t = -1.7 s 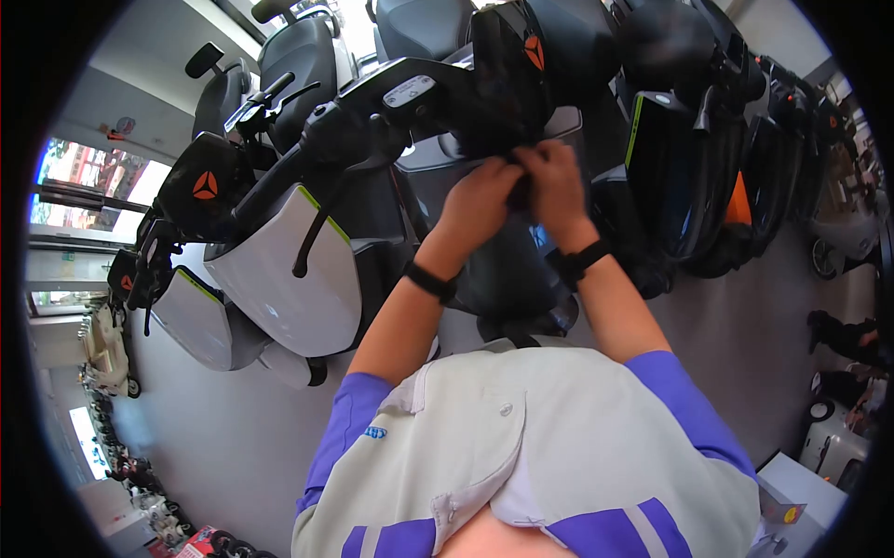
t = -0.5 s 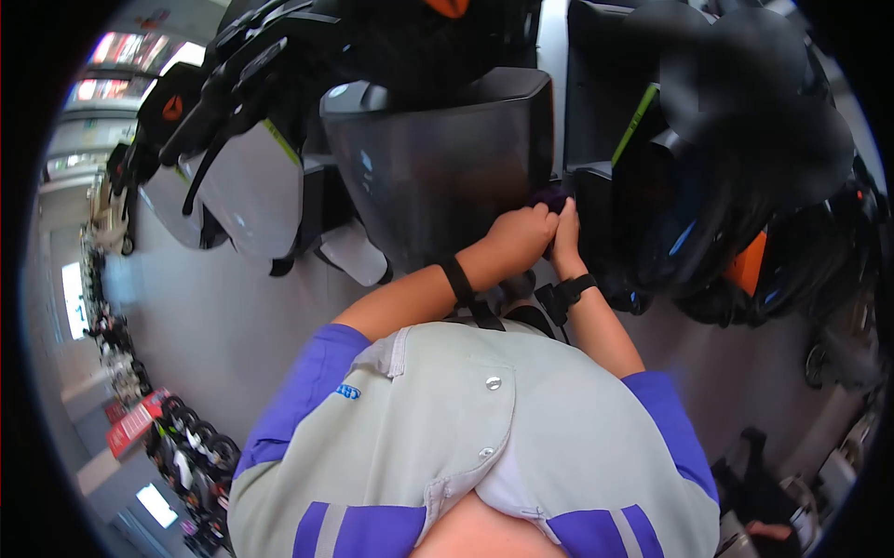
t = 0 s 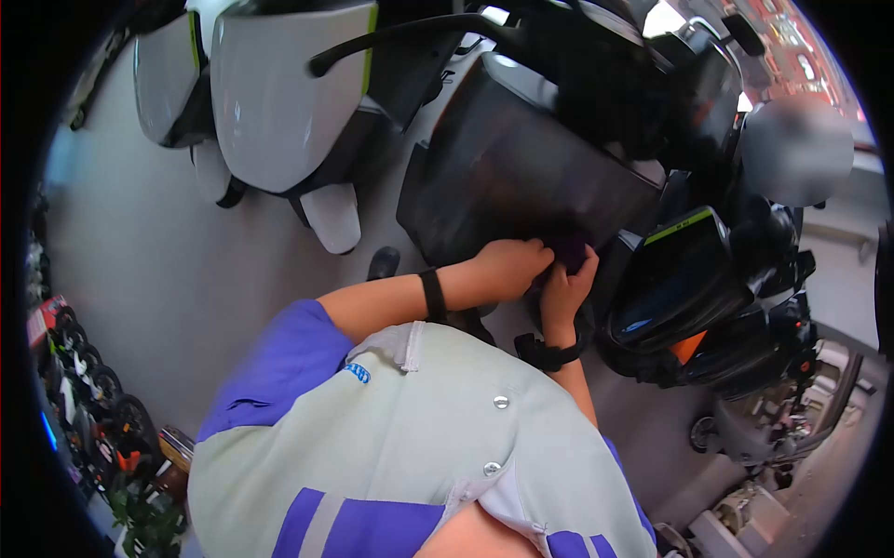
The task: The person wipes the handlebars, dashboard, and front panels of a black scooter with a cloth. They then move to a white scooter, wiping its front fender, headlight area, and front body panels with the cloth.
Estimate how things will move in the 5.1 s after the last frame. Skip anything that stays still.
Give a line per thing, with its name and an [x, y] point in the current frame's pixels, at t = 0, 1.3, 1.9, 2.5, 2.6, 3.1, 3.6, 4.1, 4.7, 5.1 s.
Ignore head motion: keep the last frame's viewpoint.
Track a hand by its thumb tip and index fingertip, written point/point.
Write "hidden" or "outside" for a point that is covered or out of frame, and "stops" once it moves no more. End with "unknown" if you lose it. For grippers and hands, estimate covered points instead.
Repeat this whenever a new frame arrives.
purple cloth: [567, 252] [454, 130] [429, 148] [454, 324] [480, 329] [475, 288] [465, 282] [470, 298] [446, 280] [440, 288]
left hand: [526, 265]/[540, 256] [438, 181]/[428, 153] [417, 165]/[414, 151] [450, 335]/[460, 325] [460, 329]/[476, 321] [449, 303]/[466, 298] [447, 296]/[461, 294] [446, 307]/[453, 306] [436, 305]/[435, 303] [426, 312]/[430, 311]
right hand: [559, 260]/[576, 242] [419, 138]/[428, 111] [404, 154]/[408, 137] [469, 333]/[468, 316] [492, 336]/[497, 319] [470, 294]/[482, 282] [464, 290]/[474, 278] [469, 304]/[481, 295] [444, 292]/[441, 281] [440, 303]/[438, 294]

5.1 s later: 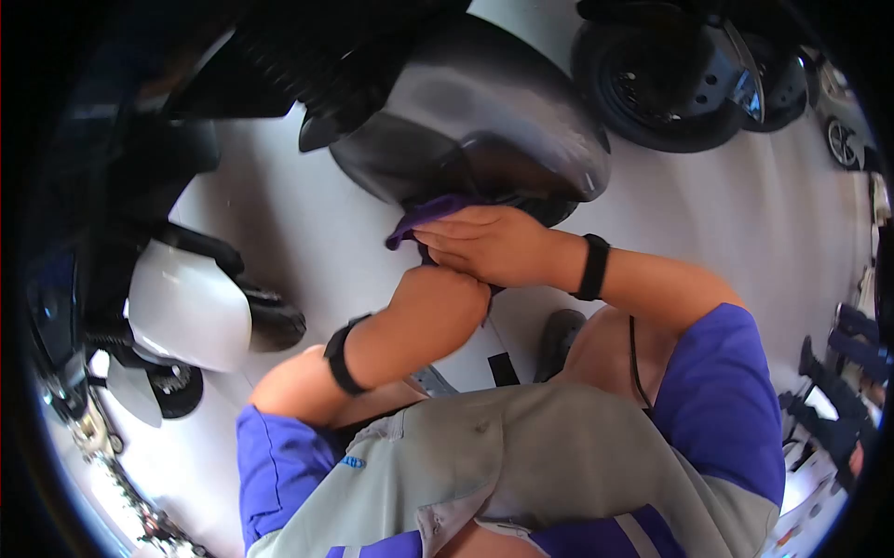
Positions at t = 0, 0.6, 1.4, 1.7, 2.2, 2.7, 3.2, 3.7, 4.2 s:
purple cloth: [430, 223] [477, 128] [544, 78] [592, 127] [574, 105] [550, 134] [556, 44] [64, 172] [104, 143]
left hand: [462, 302]/[465, 292] [497, 238]/[514, 214] [558, 123]/[557, 96] [584, 172]/[590, 153] [553, 154]/[573, 122] [515, 196]/[525, 176] [483, 194]/[459, 166] [118, 182]/[85, 209] [153, 137]/[134, 147]
right hand: [465, 254]/[437, 239] [509, 174]/[488, 124] [519, 37]/[491, 14] [603, 106]/[568, 87] [581, 87]/[551, 57] [558, 148]/[566, 85] [604, 66]/outside unknown

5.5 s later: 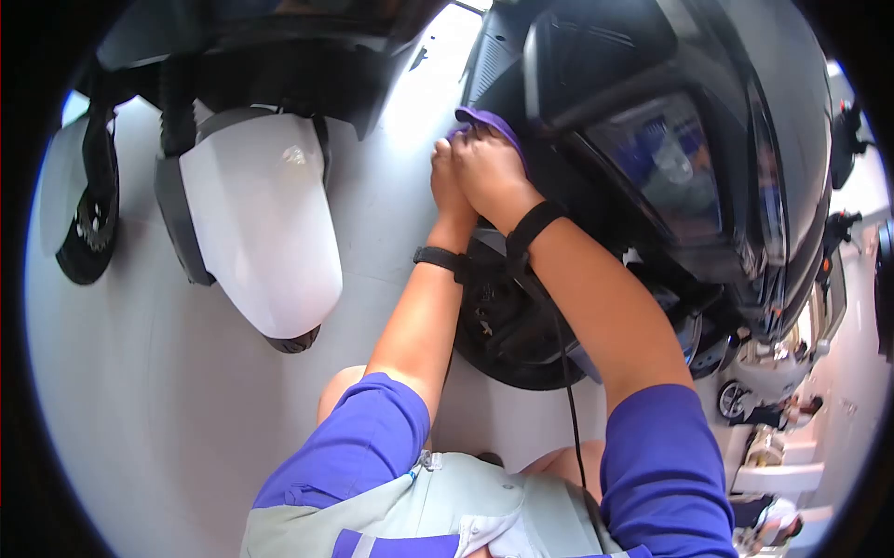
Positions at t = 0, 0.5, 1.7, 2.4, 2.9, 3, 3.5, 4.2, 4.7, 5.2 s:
purple cloth: [487, 131] [607, 161] [679, 287] [631, 348] [623, 348] [620, 357] [352, 303] [257, 206] [265, 189] [273, 172]
left hand: [478, 150]/[462, 136] [609, 174]/[597, 132] [666, 319]/[690, 302] [607, 355]/[634, 340] [582, 369]/[606, 343] [576, 353]/[602, 330] [281, 268]/[315, 288] [145, 209]/[185, 207] [246, 247]/[249, 191] [256, 240]/[254, 186]
right hand: [464, 164]/[464, 150] [574, 188]/[585, 152] [663, 293]/[684, 267] [642, 346]/[649, 327] [642, 346]/[650, 330] [645, 353]/[654, 336] [397, 203]/[394, 236] [425, 153]/[437, 155] [266, 246]/[309, 192] [285, 178]/[314, 131]

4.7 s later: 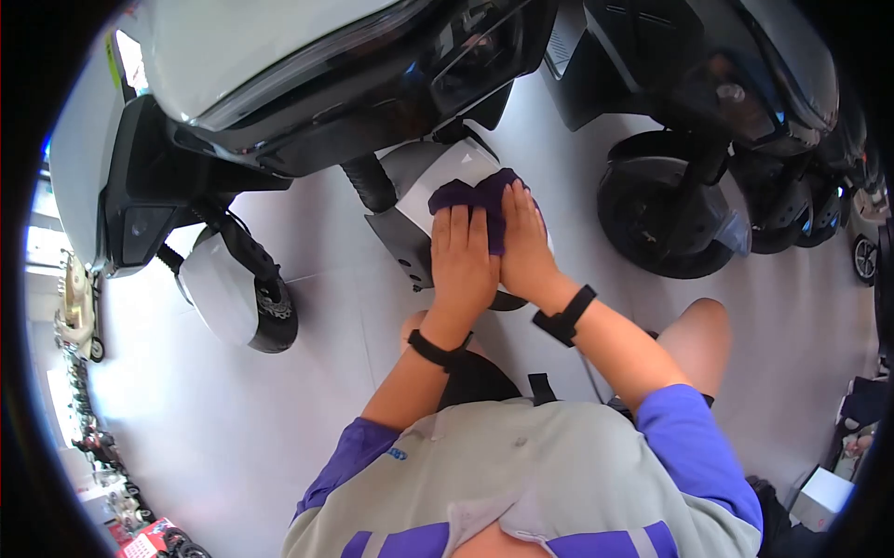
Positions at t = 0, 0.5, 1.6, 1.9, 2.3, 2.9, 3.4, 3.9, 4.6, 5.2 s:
purple cloth: [479, 204] [476, 191] [482, 177] [507, 198] [502, 205] [428, 221] [413, 228] [391, 232] [464, 255] [475, 268]
left hand: [492, 245]/[475, 210] [484, 239]/[470, 205] [489, 195]/[481, 155] [511, 237]/[507, 195] [500, 236]/[497, 207] [442, 281]/[426, 262] [428, 274]/[414, 254] [380, 253]/[373, 242] [473, 286]/[458, 261] [467, 277]/[453, 257]
right hand: [491, 240]/[507, 193] [488, 191]/[487, 152] [474, 178]/[478, 136] [506, 212]/[501, 156] [507, 239]/[506, 184] [438, 258]/[420, 211] [417, 245]/[393, 195] [398, 268]/[372, 243] [491, 265]/[469, 245] [480, 268]/[475, 230]

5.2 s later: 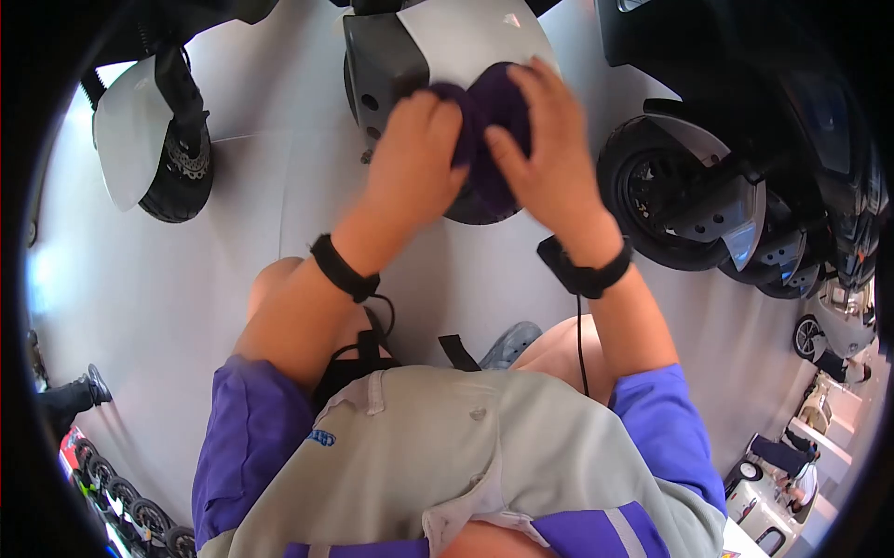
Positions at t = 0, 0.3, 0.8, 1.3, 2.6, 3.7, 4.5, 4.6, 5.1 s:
purple cloth: [485, 133] [493, 170] [511, 135] [535, 153] [584, 222] [546, 163] [570, 147] [573, 172] [553, 68]
left hand: [461, 146]/[457, 105] [464, 196]/[468, 157] [467, 153]/[465, 128] [506, 184]/[513, 164] [535, 267]/[561, 257] [509, 249]/[535, 228] [568, 203]/[589, 180] [564, 230]/[589, 205] [557, 102]/[572, 87]
right hand: [492, 135]/[515, 73] [510, 159]/[494, 125] [529, 139]/[550, 91] [532, 183]/[543, 138] [608, 191]/[606, 176] [535, 191]/[556, 128] [551, 133]/[577, 83] [561, 157]/[580, 109] [540, 64]/[536, 19]

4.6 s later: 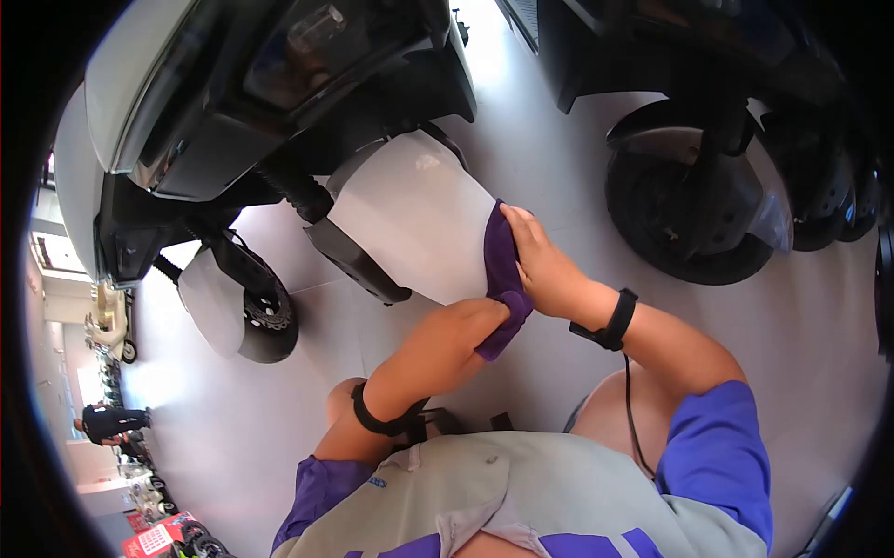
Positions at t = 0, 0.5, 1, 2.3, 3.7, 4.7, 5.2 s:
purple cloth: [504, 276] [448, 195] [438, 239] [198, 193] [165, 241] [207, 208] [227, 206]
left hand: [492, 339]/[507, 309] [430, 245]/[440, 222] [363, 272]/[390, 250] [207, 265]/[192, 216] [174, 268]/[175, 247] [222, 238]/[227, 231] [274, 256]/[245, 240]
right hand: [508, 258]/[506, 204] [459, 182]/[436, 143] [492, 181]/[496, 148] [223, 99]/[160, 115] [136, 209]/[122, 204] [232, 221]/[221, 214] [243, 194]/[208, 175]

